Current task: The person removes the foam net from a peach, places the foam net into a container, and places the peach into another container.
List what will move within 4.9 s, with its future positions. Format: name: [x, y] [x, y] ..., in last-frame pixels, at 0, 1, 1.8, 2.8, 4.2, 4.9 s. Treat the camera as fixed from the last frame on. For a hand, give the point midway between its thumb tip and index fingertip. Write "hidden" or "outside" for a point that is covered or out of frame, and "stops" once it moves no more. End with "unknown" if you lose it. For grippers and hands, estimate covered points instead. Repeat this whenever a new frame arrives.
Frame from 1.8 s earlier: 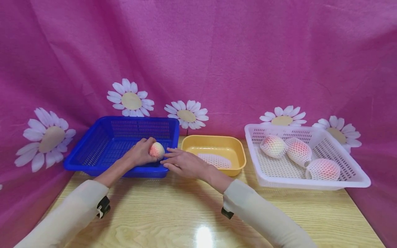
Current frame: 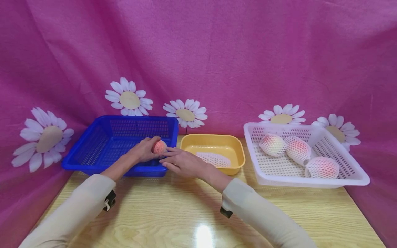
left hand: [165, 146] [159, 140] [173, 135] [203, 140] [239, 159] [255, 167]
right hand: [167, 162] [167, 158] [185, 145] [217, 141] [253, 142] [266, 144]

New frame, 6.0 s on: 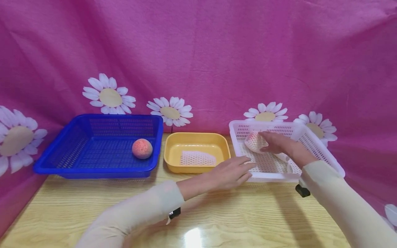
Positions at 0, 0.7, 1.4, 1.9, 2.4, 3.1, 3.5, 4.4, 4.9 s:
large pink peach: [257, 142] [256, 143] [256, 146] [256, 148] [256, 150] [255, 143] [254, 141] [256, 137] [251, 138]
white foam net: [257, 142] [256, 143] [256, 147] [256, 148] [256, 150] [255, 143] [254, 142] [256, 137] [251, 138]
left hand: [254, 168] [255, 168] [254, 170] [255, 170] [255, 170] [255, 171] [255, 170] [255, 169] [246, 164]
right hand: [259, 140] [258, 140] [257, 143] [255, 147] [255, 151] [254, 144] [252, 142] [255, 138] [250, 139]

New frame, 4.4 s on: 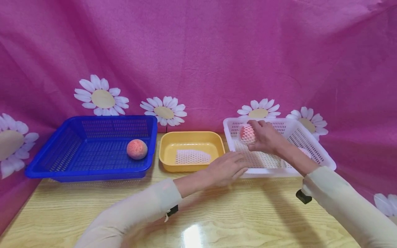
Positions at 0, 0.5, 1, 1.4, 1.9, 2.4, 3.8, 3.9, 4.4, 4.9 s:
large pink peach: [249, 134] [244, 135] [236, 138] [229, 142] [223, 148] [215, 158] [202, 184] [201, 185] [200, 188] [200, 189]
white foam net: [249, 134] [244, 135] [236, 138] [229, 142] [223, 148] [215, 159] [202, 184] [201, 186] [200, 188] [200, 190]
left hand: [249, 165] [240, 161] [229, 158] [220, 158] [213, 158] [204, 163] [197, 173] [197, 174] [193, 176] [192, 177]
right hand: [248, 135] [244, 136] [236, 138] [229, 142] [221, 148] [216, 158] [202, 180] [201, 181] [201, 184] [201, 187]

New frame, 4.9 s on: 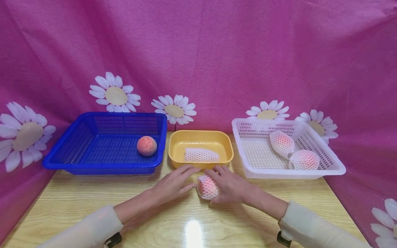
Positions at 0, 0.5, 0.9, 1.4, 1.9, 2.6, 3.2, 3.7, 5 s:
large pink peach: [208, 187] [210, 192] [212, 193] stops
white foam net: [208, 188] [211, 192] [212, 193] stops
left hand: [201, 175] [199, 175] [198, 175] [197, 175] [195, 176] [181, 179] [170, 181] [167, 183] [187, 183]
right hand: [209, 185] [212, 189] [213, 191] [215, 191] [221, 190] [232, 186] [239, 187] [242, 188] [222, 189]

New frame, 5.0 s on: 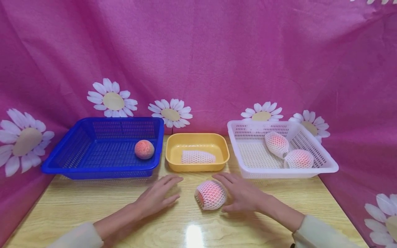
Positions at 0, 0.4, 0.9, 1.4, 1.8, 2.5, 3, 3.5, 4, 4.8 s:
large pink peach: [211, 195] [211, 195] [209, 196] [209, 192] [210, 190] [210, 181] [210, 176] [208, 174] [203, 173] [189, 163]
white foam net: [212, 196] [211, 196] [210, 196] [209, 193] [210, 191] [210, 182] [210, 177] [209, 174] [206, 173] [209, 155]
left hand: [184, 184] [190, 185] [194, 185] [195, 184] [197, 183] [201, 178] [203, 175] [204, 172] [205, 174] [193, 164]
right hand: [219, 189] [212, 191] [210, 192] [211, 189] [212, 187] [212, 178] [211, 173] [210, 170] [207, 169] [213, 153]

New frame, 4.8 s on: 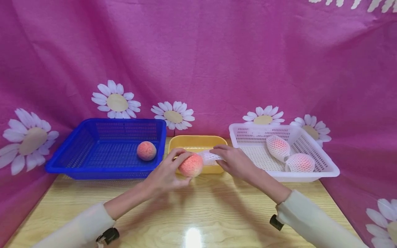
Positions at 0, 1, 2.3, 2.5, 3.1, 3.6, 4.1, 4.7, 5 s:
large pink peach: [191, 165] [174, 161] [163, 154] [160, 153] [151, 149] [144, 148] [140, 147] stops
white foam net: [211, 157] [207, 146] [207, 154] [207, 154] [210, 154] [214, 154] stops
left hand: [195, 165] [179, 160] [169, 155] [166, 154] [157, 149] [151, 147] [147, 147] stops
right hand: [215, 155] [212, 145] [207, 154] [205, 152] [200, 147] [187, 152] [173, 158] [161, 160] [158, 161]

